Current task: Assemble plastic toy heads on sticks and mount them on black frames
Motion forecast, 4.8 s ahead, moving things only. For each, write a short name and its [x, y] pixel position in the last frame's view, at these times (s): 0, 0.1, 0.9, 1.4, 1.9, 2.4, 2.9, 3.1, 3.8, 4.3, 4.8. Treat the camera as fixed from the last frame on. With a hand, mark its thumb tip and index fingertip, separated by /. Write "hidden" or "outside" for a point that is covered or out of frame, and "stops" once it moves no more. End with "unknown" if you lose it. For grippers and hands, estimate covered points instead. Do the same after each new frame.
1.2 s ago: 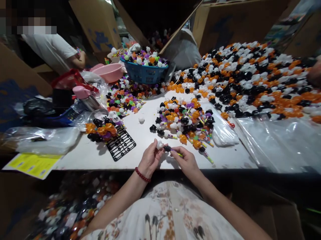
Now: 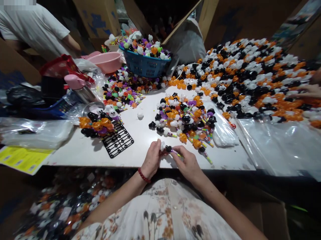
striped stick with black ornament: [172, 151] [172, 151] [168, 144] [166, 150] hidden hidden hidden hidden hidden hidden hidden
white toy head: [162, 146] [163, 147] [161, 140] [161, 147] hidden hidden hidden hidden hidden hidden hidden
white toy head: [140, 116] [140, 116] [140, 116] [140, 116] [139, 113] [132, 137] [128, 144] [126, 142] [140, 140] hidden hidden
striped stick with white ornament: hidden hidden hidden hidden hidden hidden hidden [135, 122] [148, 139] hidden hidden
left hand: [160, 140]/[162, 146] [161, 140]/[163, 147] [159, 135]/[160, 143] [160, 141]/[160, 150] [148, 117]/[145, 112] [135, 135]/[136, 135] [133, 140]/[132, 143] [120, 136]/[130, 138] [134, 131]/[141, 140] [143, 114]/[145, 118] [141, 103]/[137, 100]
right hand: [173, 152]/[171, 151] [173, 153]/[170, 152] [167, 145]/[166, 145] [163, 149]/[165, 154] [175, 134]/[175, 128] [136, 126]/[134, 125] [127, 121]/[126, 120] [137, 124]/[135, 122] [149, 139]/[148, 141] [169, 116]/[168, 110] [173, 135]/[168, 128]

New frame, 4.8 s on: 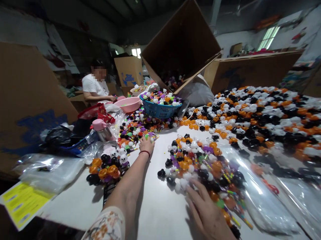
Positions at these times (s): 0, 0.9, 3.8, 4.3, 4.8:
striped stick with purple ornament: hidden hidden hidden [165, 189] [176, 208]
black toy head: hidden hidden hidden [158, 195] [163, 202]
striped stick with orange pumpkin: hidden hidden hidden [169, 209] [198, 233]
black toy head: hidden hidden hidden [160, 219] [159, 227]
left hand: [154, 142]/[150, 139] [161, 170]/[163, 170] unknown
right hand: [191, 200]/[184, 188] [160, 189]/[154, 174] unknown

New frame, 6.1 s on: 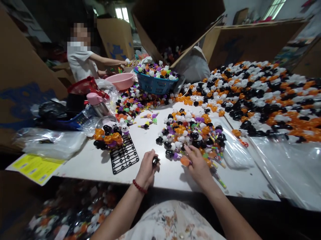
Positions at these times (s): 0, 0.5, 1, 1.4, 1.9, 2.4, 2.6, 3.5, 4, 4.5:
striped stick with orange pumpkin: [186, 161] [175, 156] [181, 154] [175, 161] [174, 165] [172, 165] [172, 166] [169, 169] [168, 171] [165, 161]
black toy head: [155, 161] [163, 159] [171, 158] [167, 161] [166, 163] [164, 163] [163, 162] [165, 167] [166, 167] [158, 158]
right hand: [190, 160]/[184, 146] [168, 167]/[173, 164] [184, 158]/[179, 154] [179, 164]/[174, 161] [174, 166]/[172, 169] [174, 166]/[174, 170] [173, 165]/[173, 170] [169, 170]/[169, 174] [169, 173]/[171, 179] [167, 163]/[164, 157]

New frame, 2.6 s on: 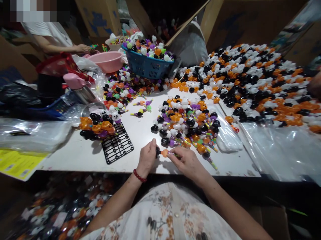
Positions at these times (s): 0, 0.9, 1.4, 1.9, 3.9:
striped stick with orange pumpkin: [167, 153] [164, 157] [163, 159] [160, 149] hidden
black toy head: [158, 151] [160, 155] [160, 155] [153, 147] hidden
left hand: [155, 139]/[159, 151] [159, 143]/[160, 155] [160, 143]/[161, 157] [152, 137]/[156, 144] unknown
right hand: [168, 153]/[168, 158] [163, 157]/[164, 162] [164, 160]/[166, 166] [162, 152]/[158, 146] unknown

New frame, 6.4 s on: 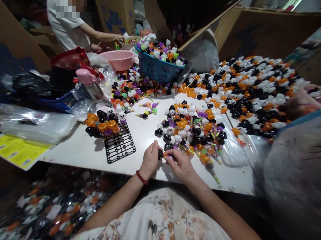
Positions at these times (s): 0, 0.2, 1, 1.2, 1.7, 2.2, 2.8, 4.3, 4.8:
striped stick with orange pumpkin: [166, 155] [166, 156] [164, 155] [162, 154] [159, 143] [156, 133] stops
left hand: [157, 140]/[162, 152] [159, 141]/[163, 154] [157, 140]/[161, 152] [158, 141]/[162, 154] [158, 138]/[159, 136] [145, 118]/[146, 115] [152, 115]/[152, 114] [158, 120]/[159, 123] unknown
right hand: [166, 156]/[164, 156] [165, 158]/[163, 159] [166, 155]/[165, 155] [162, 156]/[163, 159] [178, 147]/[176, 138] [169, 143]/[165, 138] [171, 137]/[171, 123] unknown

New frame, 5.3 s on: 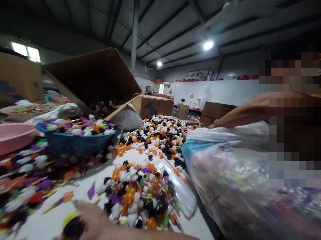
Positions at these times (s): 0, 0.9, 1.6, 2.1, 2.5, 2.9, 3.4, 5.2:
black-headed toy with yellow ornament: hidden [106, 226] [106, 219] [101, 229] [80, 214] [93, 226] hidden hidden

